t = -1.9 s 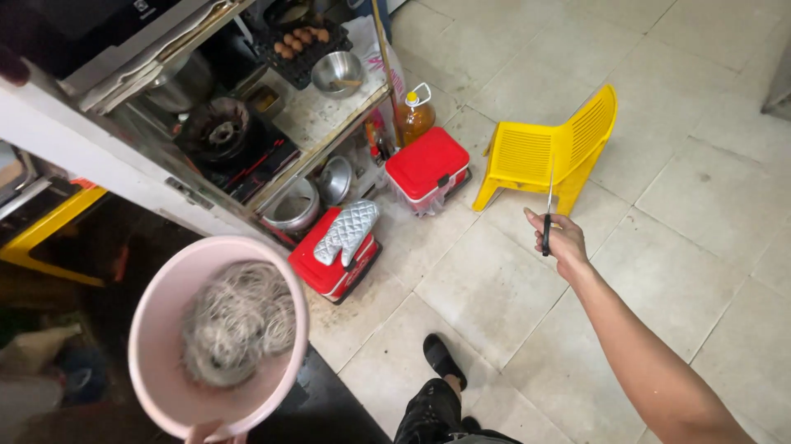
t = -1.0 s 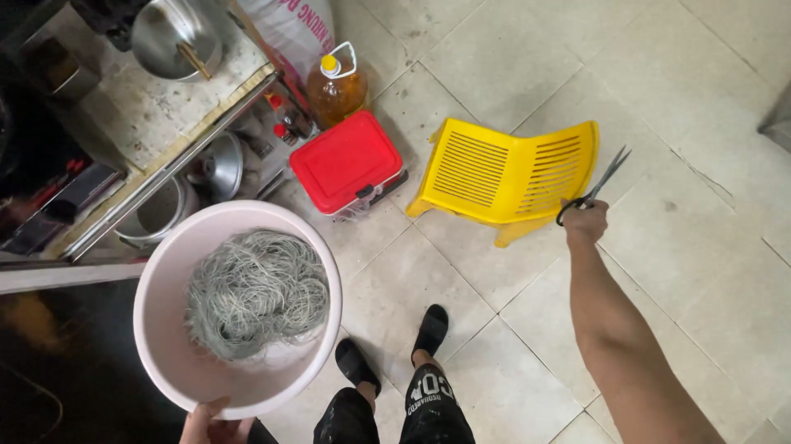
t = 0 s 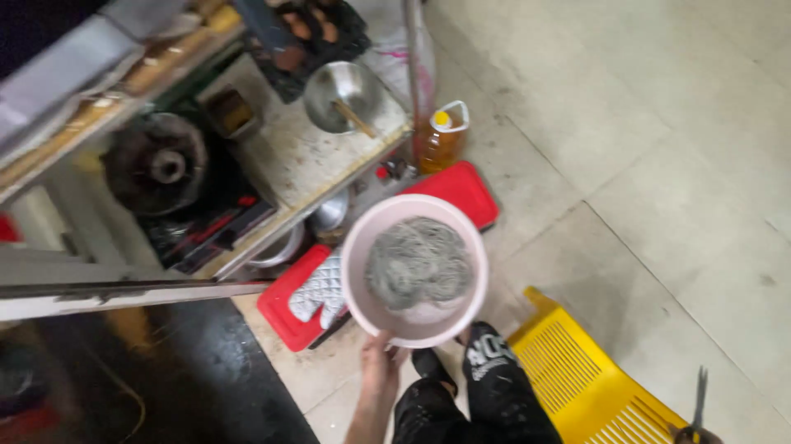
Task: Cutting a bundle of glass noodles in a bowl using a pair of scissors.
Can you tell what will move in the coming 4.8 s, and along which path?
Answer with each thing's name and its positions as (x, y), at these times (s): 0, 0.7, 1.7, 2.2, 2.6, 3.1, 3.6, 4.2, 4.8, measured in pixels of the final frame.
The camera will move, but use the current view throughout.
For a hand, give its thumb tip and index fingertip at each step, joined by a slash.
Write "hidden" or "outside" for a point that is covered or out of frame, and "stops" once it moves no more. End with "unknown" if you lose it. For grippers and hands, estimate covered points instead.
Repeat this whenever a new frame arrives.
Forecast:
pink plastic bowl: (414, 270) (488, 213) (476, 223) stops
bundle of glass noodles: (418, 263) (481, 214) (448, 201) stops
black-handled scissors: (617, 259) (531, 174) (507, 187) (502, 189) (487, 175) (507, 181) (493, 186) (490, 179) (512, 192)
yellow plastic chair: (593, 276) (546, 278) (546, 278) (554, 294) (545, 309) stops
red-lidded cooler box: (455, 200) (455, 200) (455, 200) (455, 200) (455, 200) (455, 200) (449, 215) (448, 216) (467, 236)
left hand: (385, 331)/(389, 324) (470, 254)/(472, 248) (522, 264)/(512, 258) (542, 306)/(530, 322) unknown

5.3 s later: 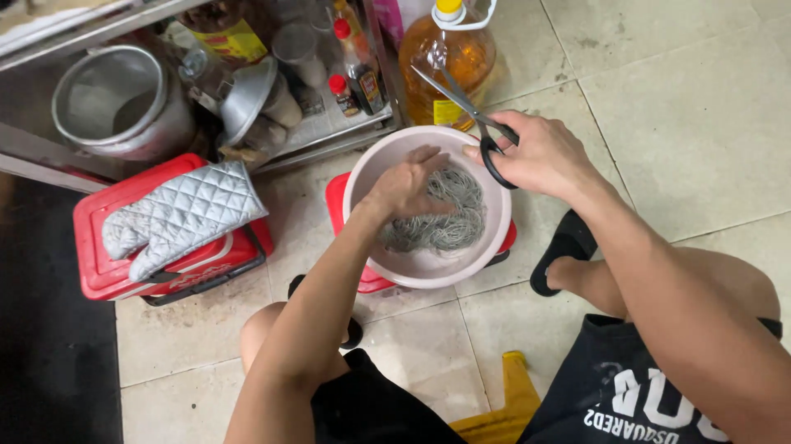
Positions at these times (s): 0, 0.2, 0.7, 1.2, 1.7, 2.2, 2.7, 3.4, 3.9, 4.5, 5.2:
bundle of glass noodles: (439, 212) (438, 207) (435, 207) (425, 208) (409, 188) (406, 183) (420, 190) (415, 199) (413, 203) (406, 190) (403, 158)
black-handled scissors: (472, 113) (470, 121) (477, 122) (480, 123) (503, 112) (509, 228) (464, 226) (451, 242) (464, 225) (472, 240) (462, 287)
left hand: (455, 207)/(440, 153) (439, 241)/(449, 161) (419, 251)/(432, 160) (422, 219)/(419, 188) (410, 201)/(390, 184) (401, 197)/(386, 152) (412, 200)/(398, 179) (411, 210)/(403, 185) (403, 221)/(405, 183) (401, 204)/(397, 165) (398, 173)/(401, 147)
right hand: (470, 157)/(494, 129) (467, 163)/(488, 124) (478, 167)/(496, 123) (485, 169)/(501, 122) (496, 158)/(521, 111) (518, 228)/(486, 244) (488, 222)/(436, 246) (465, 225)/(429, 240) (490, 216)/(437, 236) (484, 234)/(440, 258) (478, 285)/(437, 315)

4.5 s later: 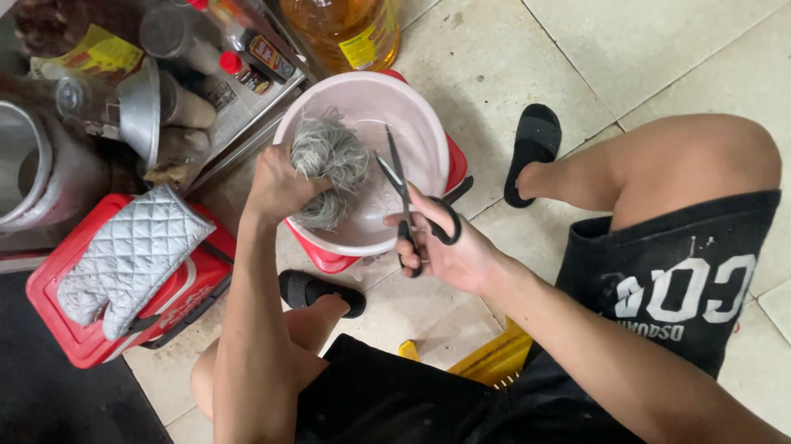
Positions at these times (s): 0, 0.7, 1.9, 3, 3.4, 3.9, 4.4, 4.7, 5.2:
bundle of glass noodles: (326, 165) (281, 141) (379, 187) (331, 151) (314, 137) (276, 124) (260, 127) (271, 128) (283, 132)
black-handled scissors: (407, 197) (413, 248) (408, 109) (426, 99) (421, 241) (399, 256) (380, 207) (388, 232) (368, 213)
left hand: (328, 181)/(310, 140) (287, 159)/(279, 129) (386, 198)/(361, 173) (343, 165)/(317, 120) (322, 149)/(298, 115) (281, 116)/(246, 80) (266, 123)/(239, 85) (283, 126)/(259, 85) (297, 132)/(280, 84)
right hand: (415, 188)/(383, 226) (425, 243)/(401, 282) (421, 109)/(391, 145) (437, 103)/(408, 134) (431, 241)/(407, 273) (415, 255)/(381, 287) (393, 195)/(352, 226) (393, 232)/(366, 254) (386, 212)/(336, 233)

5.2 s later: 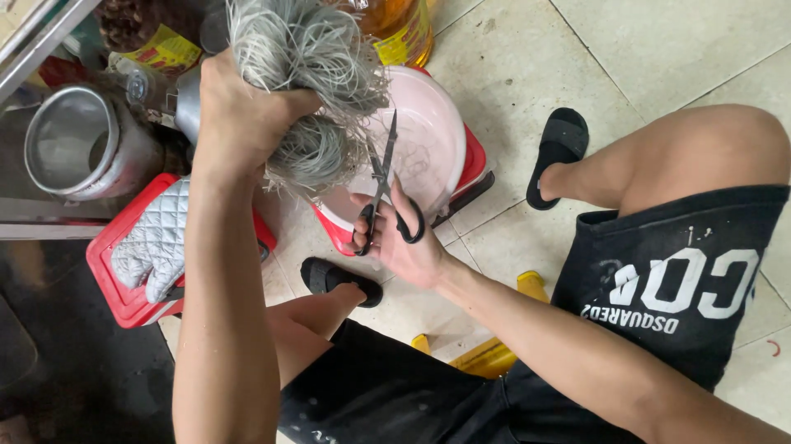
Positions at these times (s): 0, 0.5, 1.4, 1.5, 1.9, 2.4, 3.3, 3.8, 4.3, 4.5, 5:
bundle of glass noodles: (307, 94) (306, 91) (311, 99) (311, 95) (330, 115) (319, 95) (316, 91) (345, 107) (340, 92) (326, 74) (337, 78)
black-handled scissors: (382, 185) (388, 230) (383, 240) (372, 249) (383, 193) (377, 242) (389, 229) (389, 183) (382, 204) (390, 224) (384, 206)
left hand: (319, 94)/(307, 51) (315, 92)/(303, 56) (320, 101)/(309, 64) (319, 96)/(307, 57) (339, 117)/(330, 75) (326, 98)/(318, 64) (321, 88)/(307, 69) (349, 106)/(337, 84) (347, 91)/(333, 71) (334, 75)/(322, 55) (339, 74)/(336, 52)
right hand: (398, 184)/(352, 203) (402, 233)/(369, 258) (395, 245)/(360, 267) (385, 258)/(348, 276) (402, 187)/(352, 210) (391, 250)/(349, 269) (424, 220)/(356, 251) (428, 170)/(361, 190) (401, 189)/(361, 207) (405, 224)/(365, 249) (398, 208)/(355, 228)

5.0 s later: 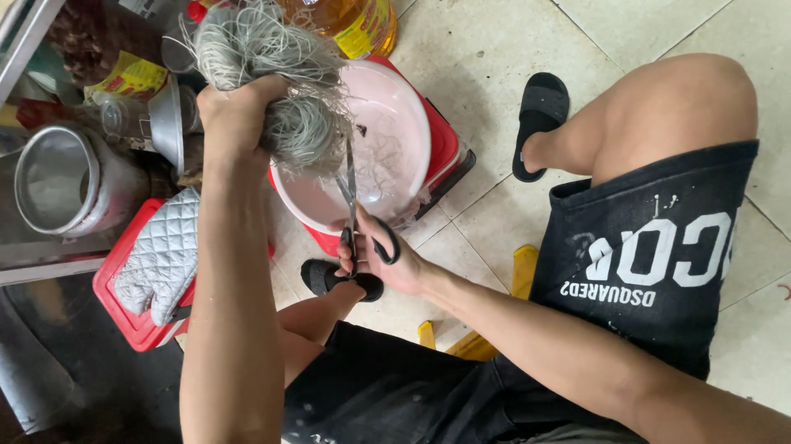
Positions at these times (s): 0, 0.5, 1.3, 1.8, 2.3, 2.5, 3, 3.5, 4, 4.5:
bundle of glass noodles: (279, 84) (264, 73) (277, 79) (268, 83) (285, 121) (281, 118) (287, 140) (276, 129) (286, 140) (304, 146)
black-handled scissors: (352, 205) (358, 217) (344, 206) (356, 225) (355, 190) (355, 201) (361, 174) (354, 209) (363, 193) (363, 190)
left hand: (279, 80)/(274, 57) (268, 64)/(262, 34) (270, 71)/(270, 53) (262, 77)/(264, 59) (288, 122)/(286, 102) (283, 119)/(278, 90) (288, 143)/(290, 109) (276, 129)/(280, 105) (289, 142)/(289, 109) (303, 149)/(310, 137)
right hand: (364, 205)/(328, 230) (364, 224)/(341, 251) (347, 205)/(321, 228) (368, 227)/(328, 247) (362, 195)/(331, 221) (357, 206)/(334, 229) (376, 177)/(343, 211) (368, 213)/(334, 240) (372, 199)/(341, 228) (390, 184)/(337, 216)

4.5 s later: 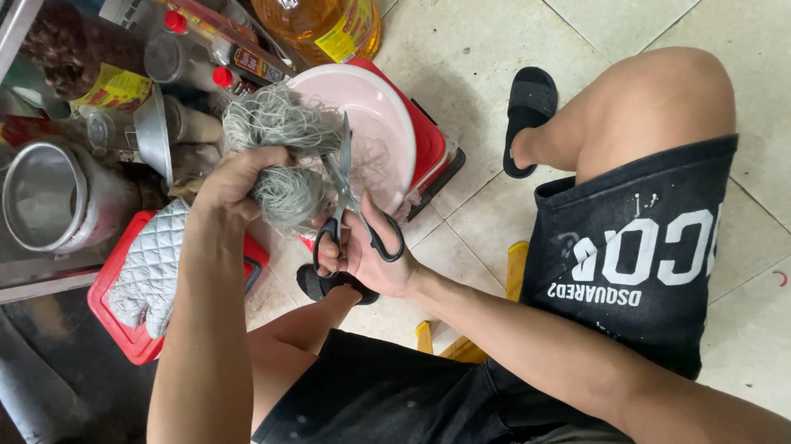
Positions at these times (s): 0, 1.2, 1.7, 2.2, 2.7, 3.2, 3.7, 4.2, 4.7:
bundle of glass noodles: (284, 154) (291, 167) (251, 149) (265, 167) (258, 155) (297, 168) (247, 153) (275, 155) (268, 163)
black-handled scissors: (345, 197) (343, 192) (343, 218) (344, 189) (346, 195) (352, 172) (353, 192) (338, 173) (359, 182)
left hand: (284, 157)/(291, 144) (300, 167)/(305, 160) (250, 146)/(259, 134) (265, 174)/(274, 169) (255, 155)/(268, 141) (297, 174)/(312, 171) (249, 158)/(259, 154) (274, 165)/(290, 149) (265, 170)/(279, 166)
right hand: (372, 190)/(319, 225) (348, 200)/(331, 228) (350, 223)/(326, 246) (346, 186)/(331, 219) (376, 179)/(325, 227) (371, 157)/(338, 188) (357, 190)/(340, 233) (350, 161)/(330, 214) (367, 183)/(354, 226)

